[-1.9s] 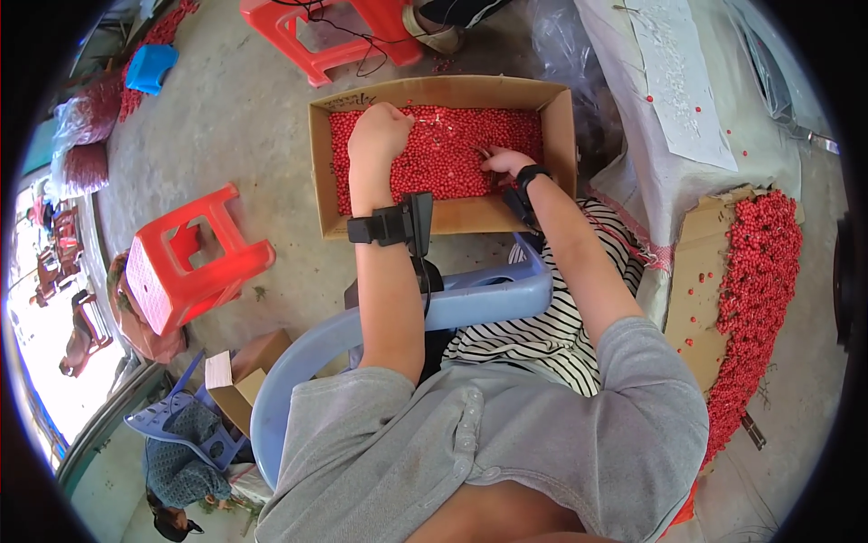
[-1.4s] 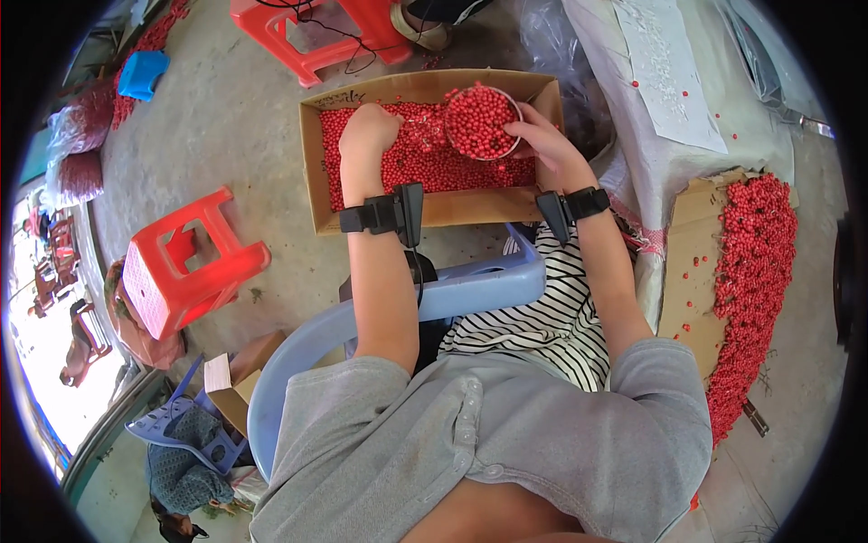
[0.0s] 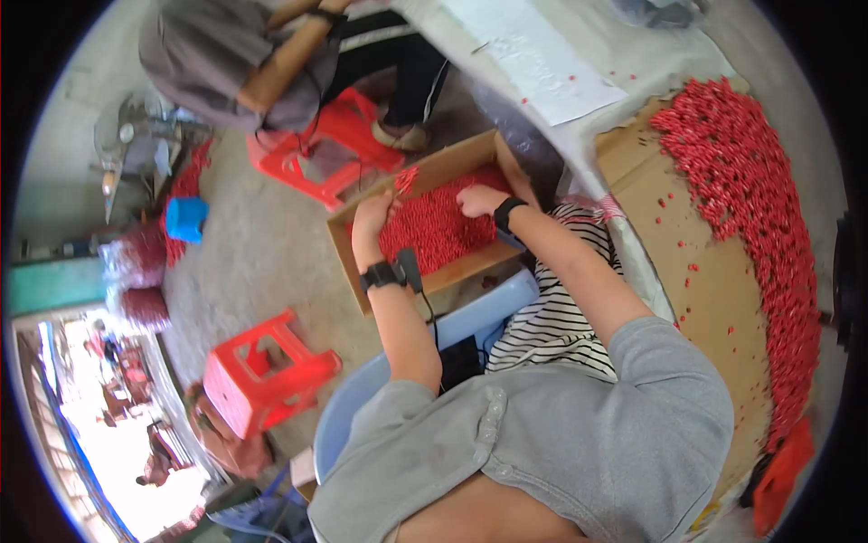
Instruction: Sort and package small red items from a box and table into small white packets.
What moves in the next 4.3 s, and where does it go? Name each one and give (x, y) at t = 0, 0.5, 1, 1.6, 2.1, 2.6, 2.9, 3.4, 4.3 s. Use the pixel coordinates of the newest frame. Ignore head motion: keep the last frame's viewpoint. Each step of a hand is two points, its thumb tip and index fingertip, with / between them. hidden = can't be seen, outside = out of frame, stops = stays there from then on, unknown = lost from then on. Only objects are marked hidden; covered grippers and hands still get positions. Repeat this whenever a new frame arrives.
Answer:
artificial berry sprig: (406, 181) (544, 124) (726, 228) (713, 221) hidden hidden hidden hidden hidden
artificial berry sprig: hidden hidden hidden hidden (549, 58) (474, 48) (476, 63) (346, 99) (380, 133)
left hand: (389, 193)/(396, 208) (515, 144)/(505, 163) (715, 233)/(696, 232) (702, 230)/(682, 226) (553, 85)/(533, 94) (454, 58)/(446, 55) (459, 88)/(453, 89) (358, 119)/(363, 114) (383, 166)/(384, 166)
right hand: (463, 206)/(459, 205) (618, 222)/(614, 200) (707, 340)/(712, 335) (702, 338)/(705, 333) (704, 335)/(706, 329) (706, 337)/(707, 331) (719, 336)/(723, 329) (458, 292)/(448, 257) (444, 215)/(441, 210)

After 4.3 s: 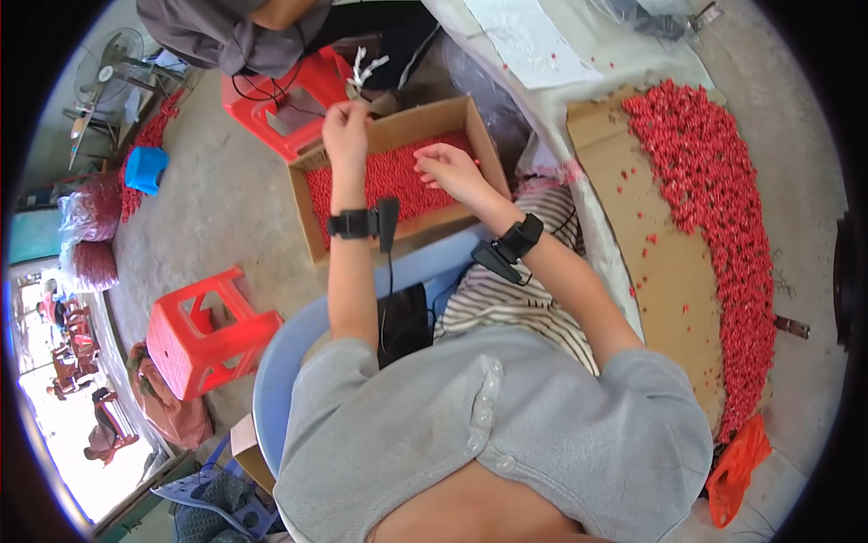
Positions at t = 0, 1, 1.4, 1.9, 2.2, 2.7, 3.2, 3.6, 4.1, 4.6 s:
artificial berry sprig: (364, 71) (411, 89) (359, 99) (372, 110) (380, 105) (369, 115) stops
left hand: (360, 103)/(361, 105) (406, 121)/(412, 123) (360, 127)/(366, 126) (362, 137)/(359, 140) (367, 134)/(364, 136) (360, 143)/(357, 144) stops
right hand: (413, 157)/(410, 154) (412, 111)/(408, 114) (411, 149)/(418, 155) (442, 190)/(447, 186) (442, 195)/(443, 190) (430, 192)/(436, 194) (424, 199)/(431, 203) (436, 201)/(441, 203) (434, 201)/(436, 207) (429, 170)/(429, 173)

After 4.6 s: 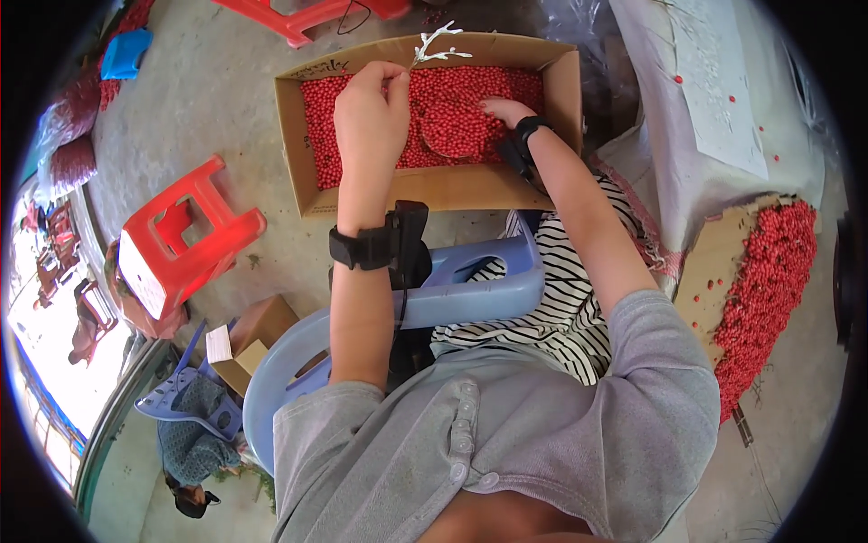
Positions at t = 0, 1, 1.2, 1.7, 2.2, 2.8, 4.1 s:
small patterned white bowl: (456, 129) (473, 92) (476, 79) hidden hidden hidden (463, 79)
artificial berry sprig: (437, 46) hidden hidden (428, 93) (428, 89) (450, 102) hidden
left hand: (403, 76)/(400, 75) (396, 112)/(391, 109) (395, 116)/(392, 112) (397, 118)/(395, 117) (398, 112)/(393, 111) (418, 126)/(413, 122) (401, 114)/(396, 106)
right hand: (481, 103)/(479, 101) (486, 122)/(496, 57) (486, 114)/(490, 57) (483, 121)/(483, 110) (466, 123)/(470, 114) (454, 124)/(453, 127) (475, 112)/(493, 54)

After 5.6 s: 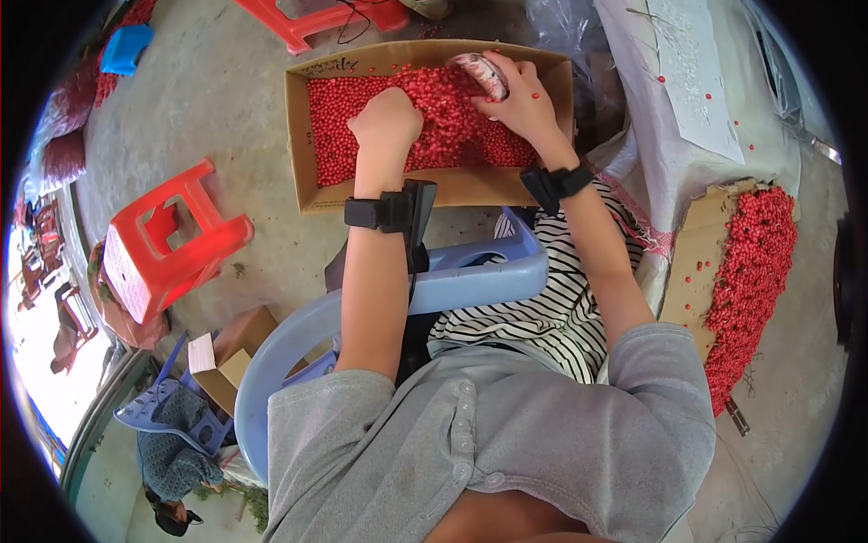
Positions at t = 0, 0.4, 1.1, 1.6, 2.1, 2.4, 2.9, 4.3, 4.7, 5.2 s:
small patterned white bowl: (479, 76) (477, 80) (472, 90) (491, 130) (507, 104) (472, 86) (483, 133) hidden hidden hidden
artificial berry sprig: (437, 114) (449, 105) (448, 97) (447, 91) (442, 103) (441, 109) (440, 117) (714, 314) (713, 317) hidden
left hand: (409, 113)/(401, 113) (416, 103)/(404, 108) (399, 108)/(395, 114) (409, 108)/(404, 112) (406, 109)/(403, 109) (406, 109)/(401, 112) (408, 107)/(395, 113) (700, 314)/(698, 304) (702, 314)/(701, 301) (632, 10)/outside
right hand: (478, 105)/(487, 59) (480, 129)/(484, 111) (492, 116)/(494, 61) (490, 128)/(495, 103) (515, 116)/(515, 81) (487, 112)/(490, 61) (471, 133)/(484, 112) (654, 400)/(659, 399) (644, 403)/(649, 402) (645, 378)/(646, 372)

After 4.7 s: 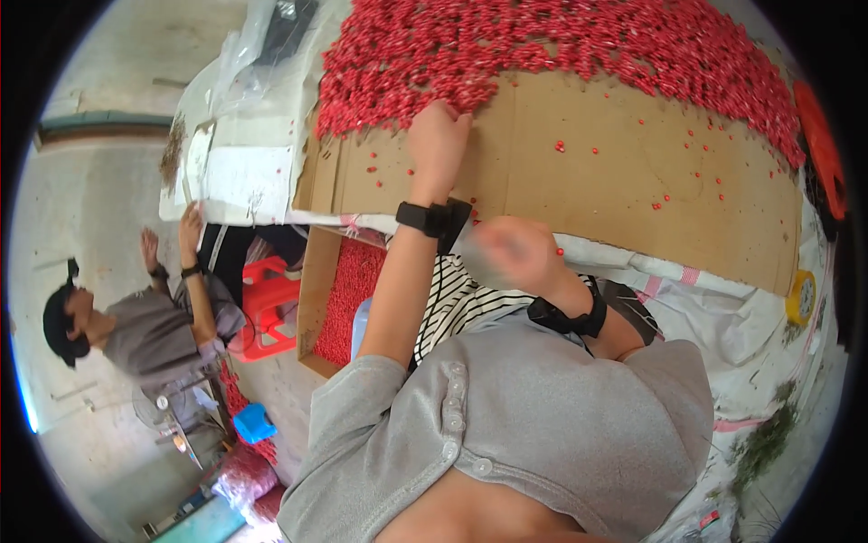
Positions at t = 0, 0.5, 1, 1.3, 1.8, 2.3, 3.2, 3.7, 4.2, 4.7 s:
artificial berry sprig: hidden (258, 201) (261, 190) (247, 177) (231, 170) (223, 171) (245, 257) (295, 298) (310, 291) (304, 316)
left hand: (464, 117)/(450, 121) (257, 220)/(254, 223) (257, 210)/(256, 212) (241, 197)/(244, 198) (223, 189)/(229, 190) (215, 192)/(222, 193) (244, 279)/(243, 277) (297, 320)/(296, 316) (306, 314)/(307, 311) (298, 334)/(304, 336)
right hand: (491, 241)/(482, 238) (465, 236)/(456, 236) (439, 227)/(432, 225) (431, 237)/(424, 237) (429, 232)/(423, 232) (433, 233)/(426, 233) (417, 256)/(410, 256) (373, 299)/(367, 299) (344, 311)/(342, 309) (378, 254)/(379, 249)

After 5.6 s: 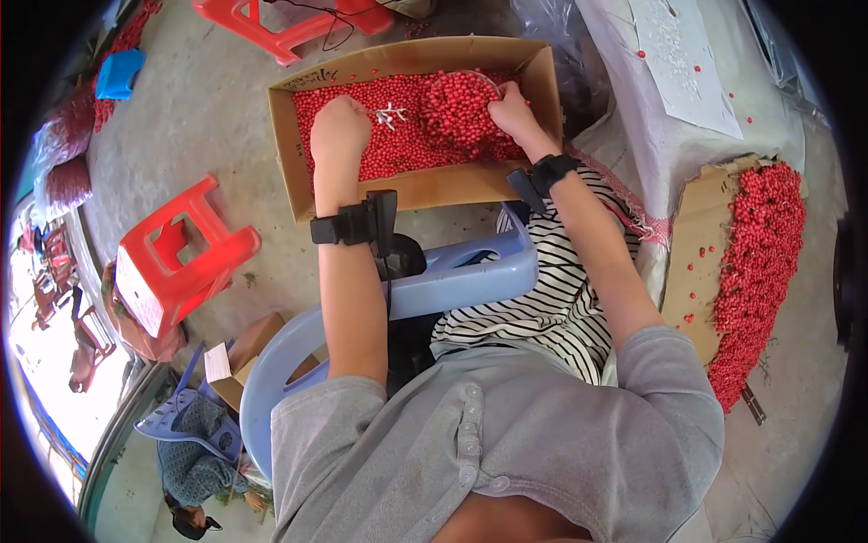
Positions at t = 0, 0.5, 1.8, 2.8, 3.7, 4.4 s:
small patterned white bowl: (464, 106) (432, 85) (470, 84) (466, 113) (504, 99) (468, 86)
artificial berry sprig: (389, 117) hidden (399, 108) (403, 114) (429, 109) (409, 110)
left hand: (357, 108)/(357, 109) (371, 103)/(368, 118) (367, 106)/(363, 109) (374, 110)/(374, 104) (383, 106)/(386, 102) (373, 102)/(371, 104)
right hand: (494, 104)/(497, 91) (468, 91)/(460, 63) (477, 104)/(488, 70) (481, 114)/(483, 92) (492, 112)/(496, 88) (488, 109)/(480, 65)

